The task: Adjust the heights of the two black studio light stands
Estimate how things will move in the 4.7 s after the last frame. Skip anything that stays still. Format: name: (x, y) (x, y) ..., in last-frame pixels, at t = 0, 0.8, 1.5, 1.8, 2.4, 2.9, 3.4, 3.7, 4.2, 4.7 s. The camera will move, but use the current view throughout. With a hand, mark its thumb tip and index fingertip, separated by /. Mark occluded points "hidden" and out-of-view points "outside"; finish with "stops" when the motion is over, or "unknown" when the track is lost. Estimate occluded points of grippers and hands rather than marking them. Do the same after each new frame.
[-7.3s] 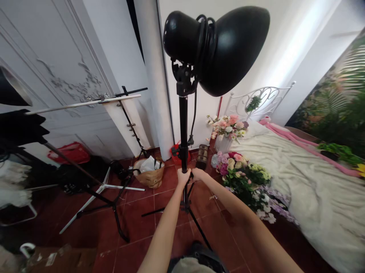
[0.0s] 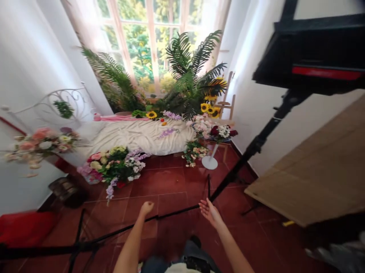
black light stand with ZHEYU LED light: (257, 144) (247, 139) (249, 140) (249, 139) (255, 138) (256, 138) (249, 150) (247, 151) (247, 153) (243, 154)
left hand: (164, 199)/(162, 201) (246, 164)/(243, 169) (245, 165)/(243, 168) (245, 165)/(243, 168) (246, 165)/(243, 168) (250, 171)/(244, 170) (246, 173)/(242, 170) (246, 173)/(241, 170) stops
right hand: (206, 198)/(201, 201) (249, 177)/(254, 182) (246, 180)/(246, 181) (252, 175)/(245, 183) (256, 144)/(256, 138) (249, 143)/(254, 141) (241, 159)/(244, 157) (241, 162)/(242, 159) (247, 166)/(245, 158) (249, 192)/(244, 187)

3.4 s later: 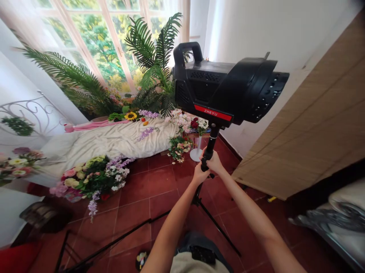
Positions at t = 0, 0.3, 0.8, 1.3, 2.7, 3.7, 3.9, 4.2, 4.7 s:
right hand: (201, 158)/(203, 156) (201, 162)/(203, 158) (206, 166)/(205, 156) (213, 193)/(208, 188) (214, 182)/(210, 175) (213, 175)/(215, 181) (214, 174)/(213, 181) (214, 178)/(215, 178) (215, 172)/(211, 182)

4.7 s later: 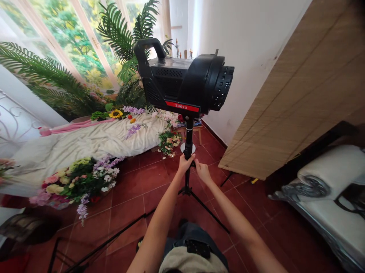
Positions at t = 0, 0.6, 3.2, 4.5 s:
left hand: (195, 155)/(193, 156) (176, 182)/(175, 179) outside outside
right hand: (196, 161)/(194, 170) (198, 162)/(195, 173) outside outside

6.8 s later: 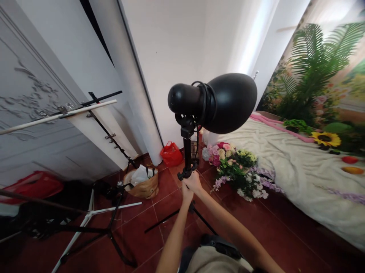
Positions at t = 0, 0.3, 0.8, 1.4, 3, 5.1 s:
black light stand with dome reflector lamp: (188, 158) (188, 149) (187, 140) (185, 142) (180, 144) (186, 143)
right hand: (182, 176)/(184, 175) (181, 170)/(185, 161) (177, 156)/(182, 150) (180, 160)/(184, 145) (192, 172)/(195, 176) unknown

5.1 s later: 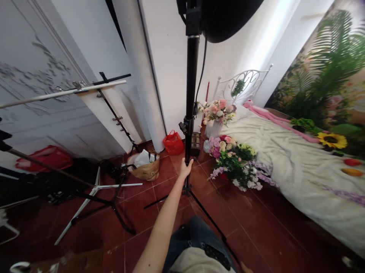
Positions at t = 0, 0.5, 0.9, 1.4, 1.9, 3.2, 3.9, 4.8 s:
black light stand with dome reflector lamp: (189, 125) (180, 120) (203, 170) hidden hidden hidden hidden hidden
left hand: (192, 161)/(190, 161) (195, 159)/(192, 160) (219, 187)/(215, 181) unknown

